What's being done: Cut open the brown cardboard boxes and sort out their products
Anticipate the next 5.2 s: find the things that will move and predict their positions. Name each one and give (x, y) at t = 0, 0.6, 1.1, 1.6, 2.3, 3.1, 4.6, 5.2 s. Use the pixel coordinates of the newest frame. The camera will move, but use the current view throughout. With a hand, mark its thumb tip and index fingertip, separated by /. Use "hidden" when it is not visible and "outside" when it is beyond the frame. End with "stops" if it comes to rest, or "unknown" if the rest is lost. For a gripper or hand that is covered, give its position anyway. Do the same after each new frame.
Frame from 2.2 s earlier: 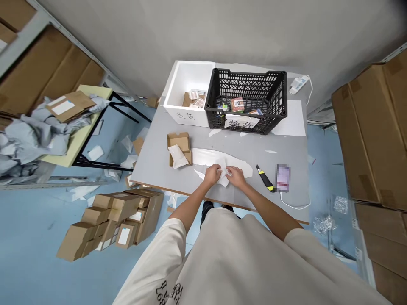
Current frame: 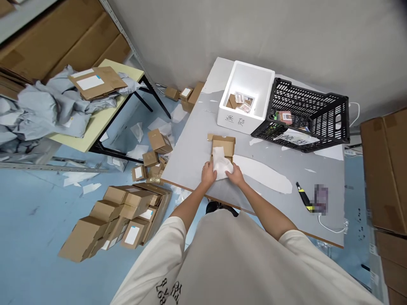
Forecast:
open brown cardboard box with paper lining: (223, 152) (202, 159) (160, 176) (121, 165) (158, 141) stops
white wrapping paper: (223, 169) (209, 175) (167, 192) (125, 181) hidden hidden hidden hidden
small closed brown cardboard box: hidden hidden hidden hidden hidden (77, 251) (174, 168) (175, 173)
left hand: (215, 171)/(214, 164) (203, 183)/(199, 178) (173, 203)/(157, 196) (129, 199)/(114, 191) (105, 229)/(94, 227) (85, 246)/(78, 243) (177, 184)/(175, 176) (144, 198)/(143, 191)
right hand: (227, 171)/(233, 163) (218, 176)/(220, 166) (178, 189)/(178, 179) (137, 182)/(144, 171) (117, 208)/(117, 204) (85, 239)/(88, 234) (187, 176)/(188, 172) (153, 186)/(153, 181)

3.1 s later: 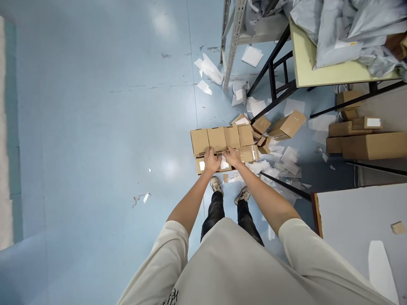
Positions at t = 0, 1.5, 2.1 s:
small closed brown cardboard box: (219, 158) (401, 245) (394, 247)
left hand: (220, 158)/(216, 148) (362, 245)/(372, 238) (322, 211)/(328, 204)
right hand: (223, 153)/(223, 149) (376, 251)/(369, 241) (351, 221)/(349, 212)

